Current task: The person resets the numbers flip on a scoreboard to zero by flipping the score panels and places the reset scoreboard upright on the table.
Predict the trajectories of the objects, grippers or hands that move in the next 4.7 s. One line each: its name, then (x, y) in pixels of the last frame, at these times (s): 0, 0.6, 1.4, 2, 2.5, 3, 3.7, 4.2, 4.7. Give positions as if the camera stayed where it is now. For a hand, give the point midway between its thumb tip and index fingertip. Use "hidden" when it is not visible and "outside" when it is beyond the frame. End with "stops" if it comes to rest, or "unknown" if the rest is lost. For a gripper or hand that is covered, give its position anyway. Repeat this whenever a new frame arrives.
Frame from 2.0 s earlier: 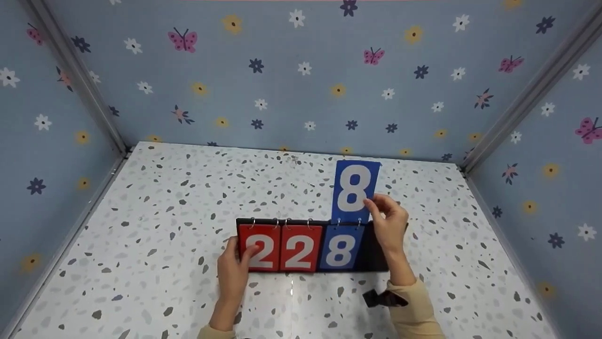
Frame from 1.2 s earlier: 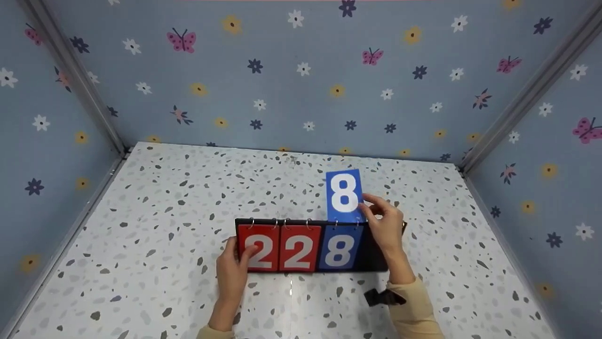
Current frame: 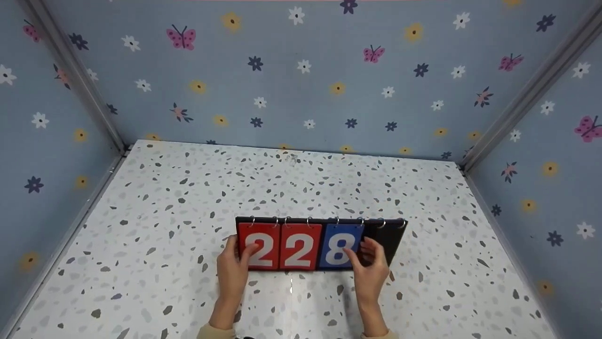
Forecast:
blue number card 8 (9 on back): (340, 247) (341, 247) (344, 256) (350, 259) (361, 235) (357, 197) (345, 193) hidden hidden
right hand: (349, 239) (346, 245) (352, 244) (360, 245) (365, 226) (362, 202) (355, 192) (364, 204) (363, 232)

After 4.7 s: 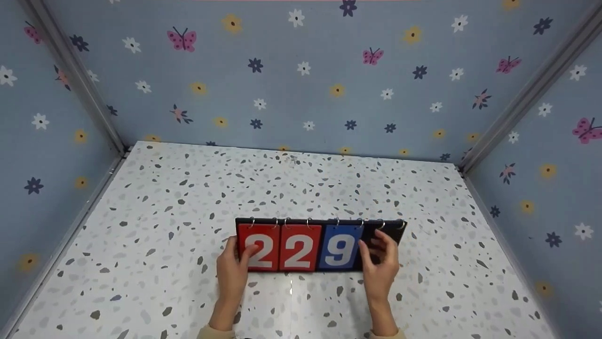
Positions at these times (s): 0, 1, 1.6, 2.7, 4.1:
blue number card 9 (0 on back): (340, 248) (340, 247) (343, 252) (358, 256) (356, 191)
right hand: (362, 233) (339, 248) (346, 250) (366, 242) (362, 193)

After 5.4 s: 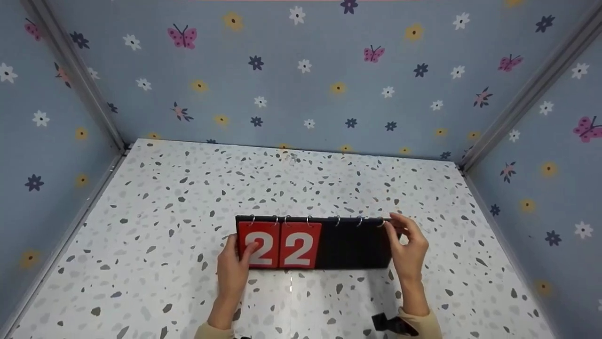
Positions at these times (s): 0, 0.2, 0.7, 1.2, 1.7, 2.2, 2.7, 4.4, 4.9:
red number card 2 (3 on back): (299, 246) (299, 246) (299, 246) (299, 246) (300, 245) (301, 248) (301, 249) (305, 234) (307, 199)
left hand: (247, 235) (244, 235) (247, 232) (272, 233) (280, 231) (282, 230) (280, 231) (279, 224) (280, 201)
right hand: (382, 215) (387, 220) (388, 227) (381, 229) stops

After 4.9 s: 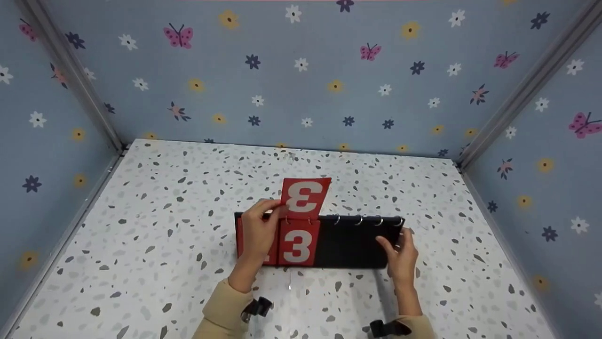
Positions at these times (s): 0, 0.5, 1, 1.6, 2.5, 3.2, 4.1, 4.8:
red number card 2 (3 on back): (305, 198) (301, 184) (300, 205) hidden hidden hidden hidden hidden
red number card 3 (4 on back): (298, 243) (298, 243) (298, 243) (298, 243) (298, 243) (300, 245) (300, 255) (300, 237)
left hand: (278, 199) (281, 188) (281, 191) (278, 210) (279, 234) (281, 236) (282, 238) (275, 227)

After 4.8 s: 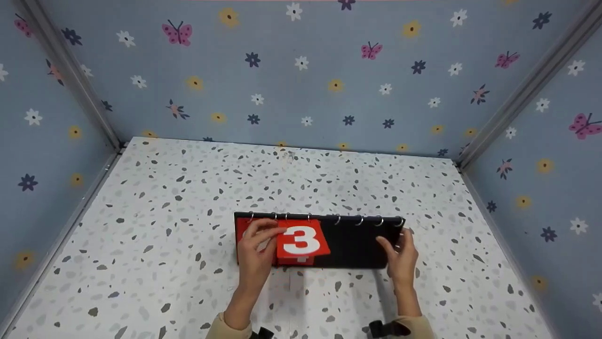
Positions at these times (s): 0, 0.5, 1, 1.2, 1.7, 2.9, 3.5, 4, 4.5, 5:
red number card 3 (4 on back): (302, 239) (307, 207) (305, 182) (304, 184) hidden hidden hidden hidden hidden hidden
red number card 4 (5 on back): (298, 261) (298, 261) (298, 261) (298, 261) (298, 261) (302, 243) (303, 246) (301, 250) (301, 257) (307, 249)
left hand: (276, 227) (281, 204) (284, 186) (284, 186) (281, 192) (281, 237) (284, 242) (280, 241) (280, 241) (277, 235)

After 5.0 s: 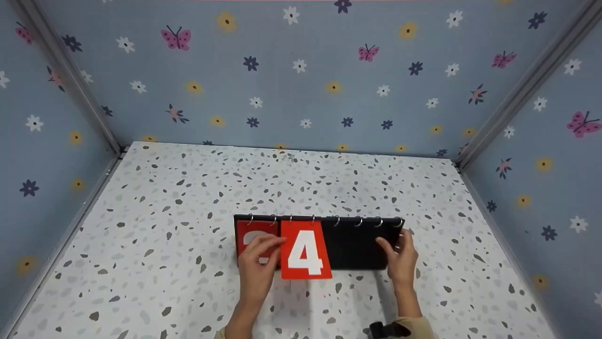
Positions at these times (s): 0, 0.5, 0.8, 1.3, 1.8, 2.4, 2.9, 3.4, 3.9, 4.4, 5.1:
red number card 4 (5 on back): (305, 250) (309, 210) (306, 194) (302, 187) hidden hidden hidden hidden hidden hidden hidden
left hand: (277, 237) (281, 208) (282, 192) (281, 182) (281, 193) (281, 225) (278, 239) stops

